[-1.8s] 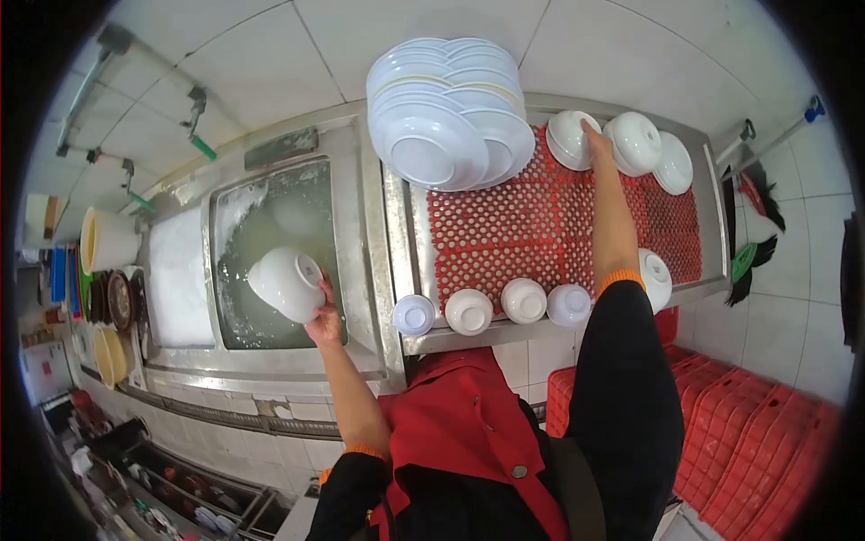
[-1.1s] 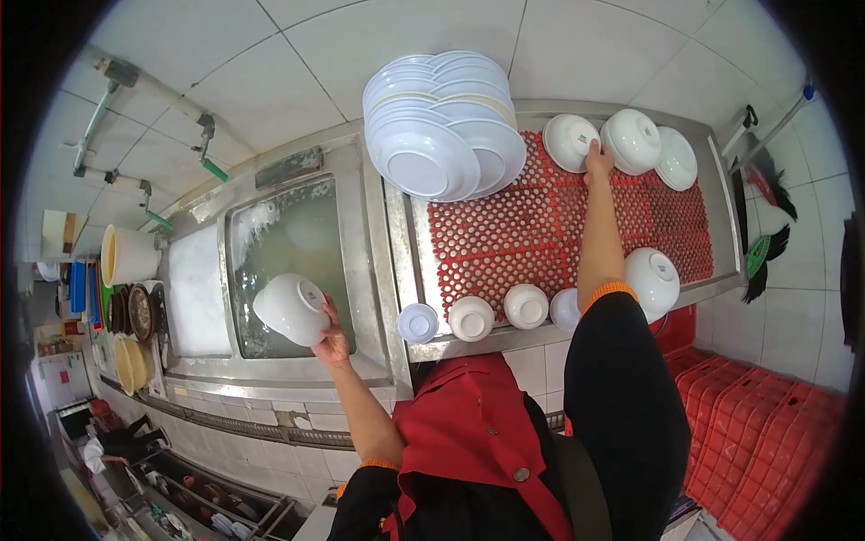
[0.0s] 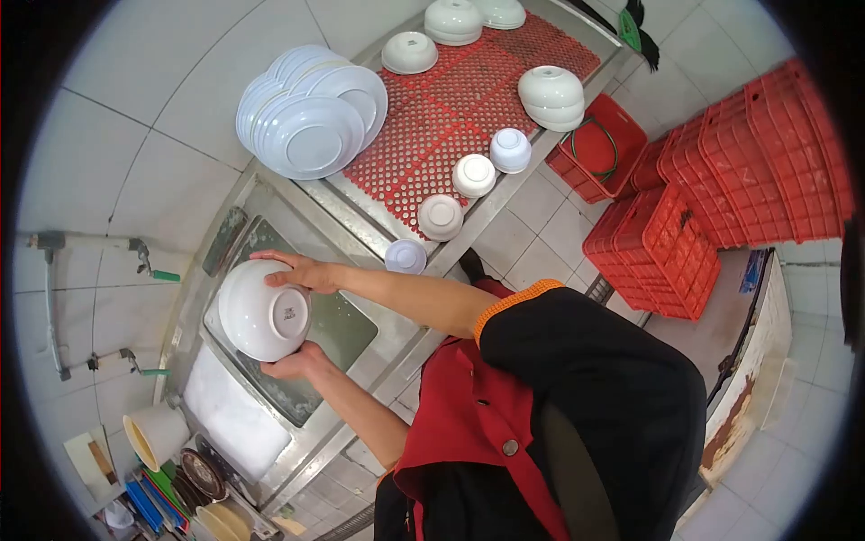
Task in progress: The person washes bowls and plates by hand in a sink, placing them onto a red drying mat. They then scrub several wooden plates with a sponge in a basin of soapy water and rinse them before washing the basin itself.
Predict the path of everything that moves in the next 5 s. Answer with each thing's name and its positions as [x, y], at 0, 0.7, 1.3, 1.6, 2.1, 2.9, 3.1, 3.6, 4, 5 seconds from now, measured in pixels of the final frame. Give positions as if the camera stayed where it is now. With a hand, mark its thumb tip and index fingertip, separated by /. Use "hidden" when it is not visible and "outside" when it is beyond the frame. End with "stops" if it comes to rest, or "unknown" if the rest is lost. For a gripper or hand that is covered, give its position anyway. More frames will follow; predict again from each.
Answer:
large white bowl: [264, 310] [502, 39] [539, 79] [536, 72] [526, 77] [517, 86] stops
left hand: [249, 355]/[251, 326] [472, 36]/[449, 39] [511, 70]/[520, 75] [516, 63]/[513, 74] [511, 69]/[499, 72] [498, 72]/[490, 74] [480, 86]/[481, 87] [488, 72]/[482, 74] [429, 101]/[417, 96] [303, 340]/[303, 338]
right hand: [266, 283]/[251, 258] [516, 6]/[503, 21] [534, 43]/[536, 65] [540, 39]/[530, 61] [548, 60]/[532, 62] [534, 77]/[523, 69] [532, 80]/[519, 62] [537, 67]/[525, 61] [560, 44]/[565, 30] [313, 260]/[300, 243]

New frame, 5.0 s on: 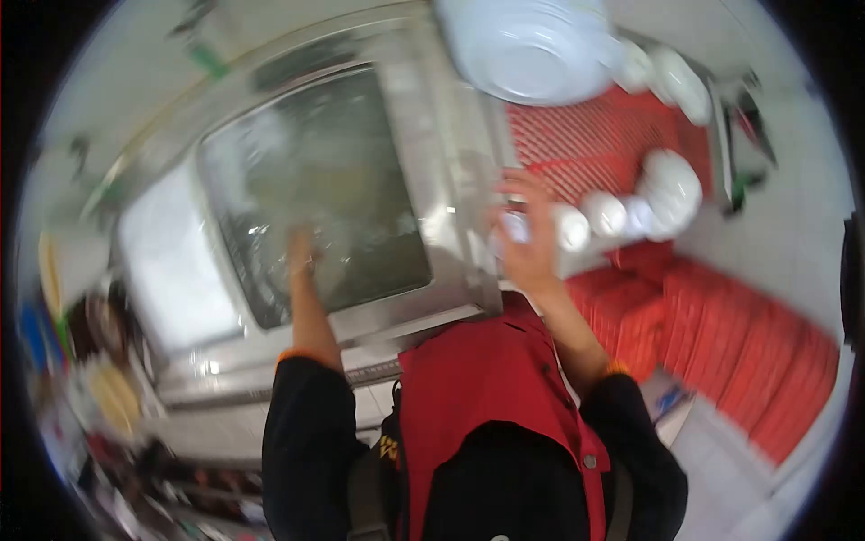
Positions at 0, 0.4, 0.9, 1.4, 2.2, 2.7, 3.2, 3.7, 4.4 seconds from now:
small pale blue saucer: hidden [298, 230] [516, 238] stops
white bowl with rooster pattern: hidden hidden hidden hidden [249, 188] [606, 123] [664, 76] [636, 65] [638, 65]
left hand: [313, 226]/[308, 220] [282, 202]/[301, 200] [285, 188]/[270, 186] [279, 173]/[270, 174] [261, 214]/[229, 191] [303, 202]/[274, 184] [305, 249]/[279, 249] [276, 230]/[262, 235] [311, 147]/[291, 150]
right hand: [497, 214]/[501, 186] [313, 257]/[296, 206] [513, 240]/[542, 226] [502, 241]/[528, 216] [274, 206]/[282, 185] [628, 168]/[625, 133] [675, 99]/[676, 90] [658, 87]/[644, 72] [646, 72]/[634, 86]

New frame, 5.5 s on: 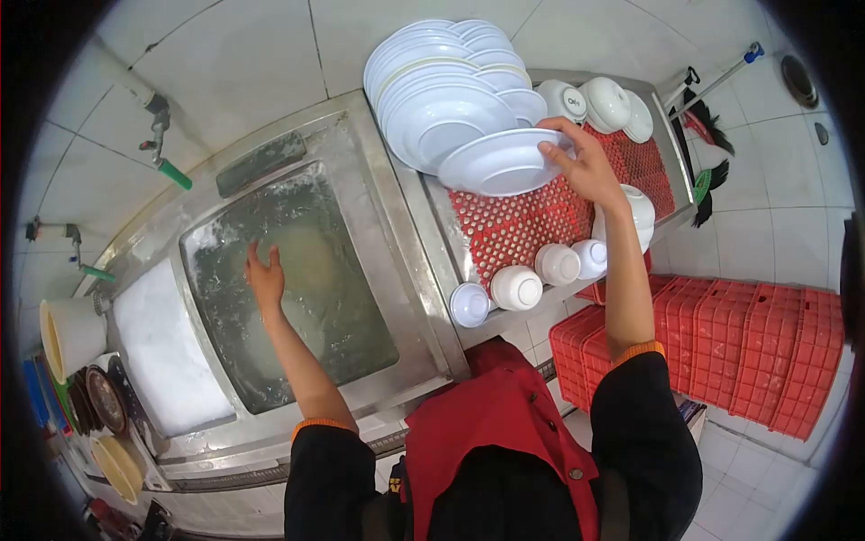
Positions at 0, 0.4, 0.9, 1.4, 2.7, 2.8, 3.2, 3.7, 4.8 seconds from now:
pale blue deep plate: [506, 161] [495, 140] stops
large white bowl: hidden hidden hidden [295, 306] [315, 277] [347, 246] [726, 204] [668, 231] [661, 233]
left hand: [272, 246]/[253, 239] [281, 268]/[269, 261] [295, 281]/[287, 271] [279, 319]/[266, 295] [319, 338]/[267, 301] [367, 313]/[290, 274] [713, 213]/[691, 172] [667, 235]/[643, 222] [664, 259]/[651, 258]
right hand: [543, 146]/[538, 130] [530, 110]/[527, 95] [523, 116]/[527, 91] [320, 343]/[311, 314] [376, 225]/[343, 208] [431, 189]/[389, 171] [733, 186]/[720, 159] [673, 212]/[659, 212] [667, 228]/[662, 222]

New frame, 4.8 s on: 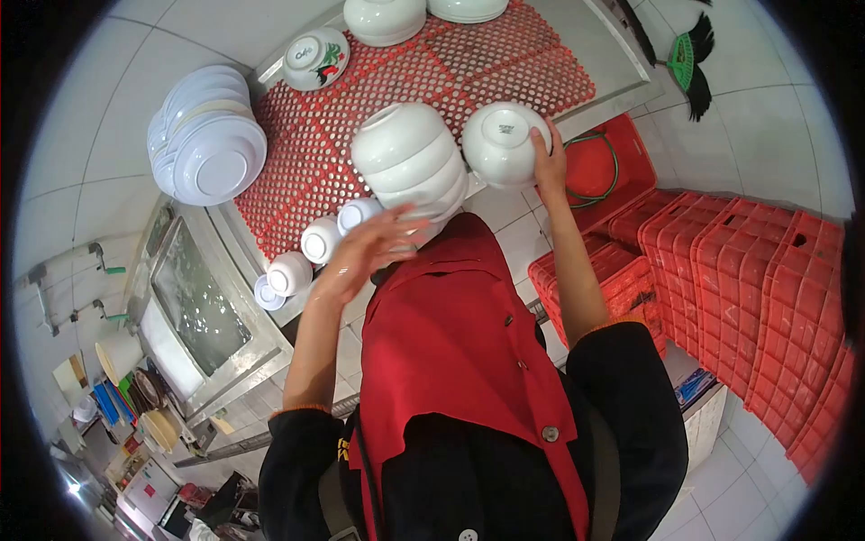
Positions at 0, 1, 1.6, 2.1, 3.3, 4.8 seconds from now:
large white bowl: [507, 143] [484, 158] [484, 158] [484, 158] [484, 158] hidden
large white bowl: hidden hidden hidden [192, 303] [157, 271] [507, 135]
left hand: [389, 216]/[412, 208] [236, 269]/[234, 269] [229, 268]/[230, 266] [180, 307]/[193, 304] [182, 315]/[135, 271] [521, 163]/[469, 123]
right hand: [535, 129]/[545, 120] [292, 253]/[309, 236] [205, 258]/[207, 239] [206, 325]/[195, 315] [164, 257]/[175, 213] [522, 101]/[534, 100]

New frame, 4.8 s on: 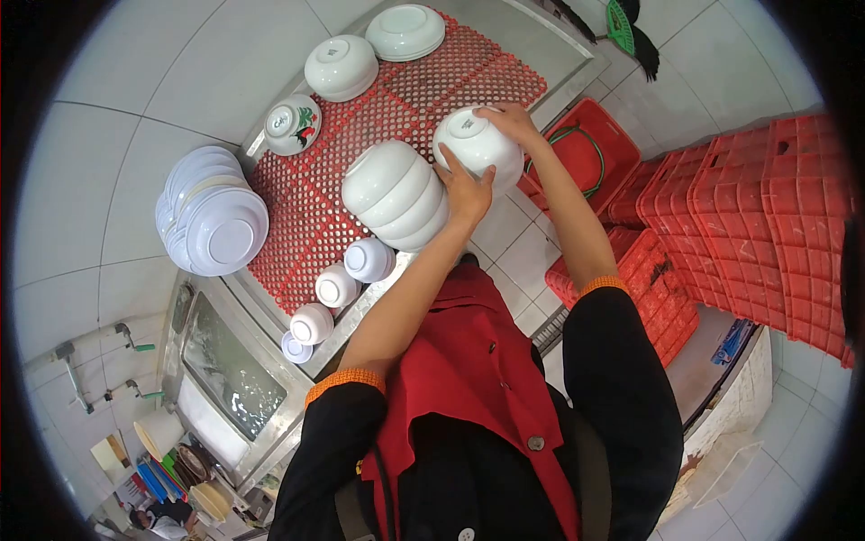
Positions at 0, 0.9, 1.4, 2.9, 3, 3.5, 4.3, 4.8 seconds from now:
medium white bowl: hidden hidden hidden [231, 367] [224, 377] [197, 283] [297, 119] [283, 131]
small white bowl: hidden hidden hidden hidden hidden [245, 369] [247, 393] [231, 387]
left hand: [493, 168]/[438, 146] [249, 323]/[242, 315] [254, 355]/[249, 356] [236, 374]/[246, 366] [234, 375]/[247, 365] [247, 370]/[248, 361] [236, 404]/[241, 379] [220, 401]/[225, 375]
right hand: [481, 114]/[493, 109] [534, 100]/[538, 91] [299, 263]/[311, 228] [217, 381]/[214, 358] [216, 390]/[214, 363] [183, 295]/[196, 260] [294, 109]/[326, 108] [185, 286]/[180, 259]

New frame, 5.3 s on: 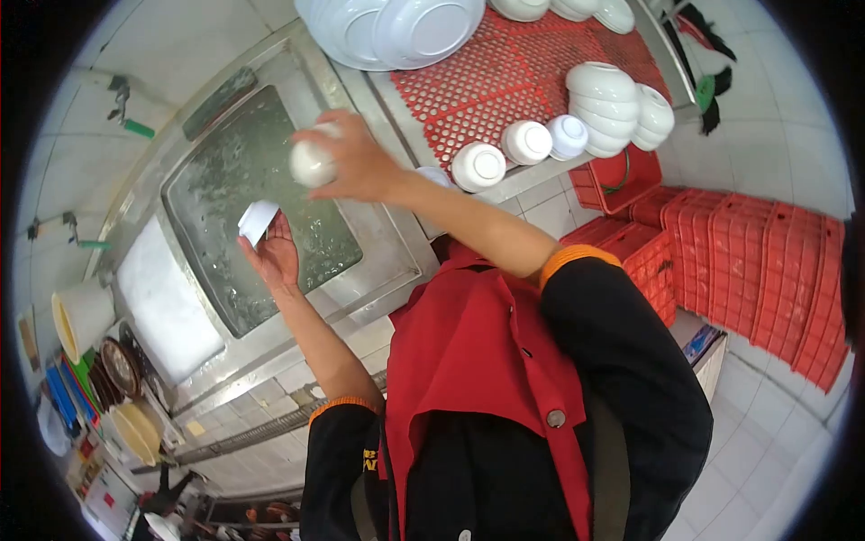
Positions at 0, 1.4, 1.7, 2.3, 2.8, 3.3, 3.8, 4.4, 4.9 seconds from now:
small pale blue bowl: [258, 222] [537, 138] stops
small pale blue cup: hidden hidden hidden hidden hidden [220, 169] [228, 165] [577, 128] [569, 127]
left hand: [236, 238]/[254, 210] [548, 163]/[551, 120] [458, 152]/[438, 120] [260, 206]/[249, 201] [298, 191]/[288, 190] [210, 158]/[238, 141] [257, 181]/[268, 174] [302, 216]/[300, 210] [291, 222]/[296, 214]
right hand: [316, 196]/[300, 141] [569, 152]/[578, 126] [570, 157]/[584, 140] [550, 149]/[571, 125] [484, 133]/[502, 101] [285, 168]/[273, 140] [237, 196]/[210, 167] [563, 133]/[595, 121] [593, 126]/[624, 125]

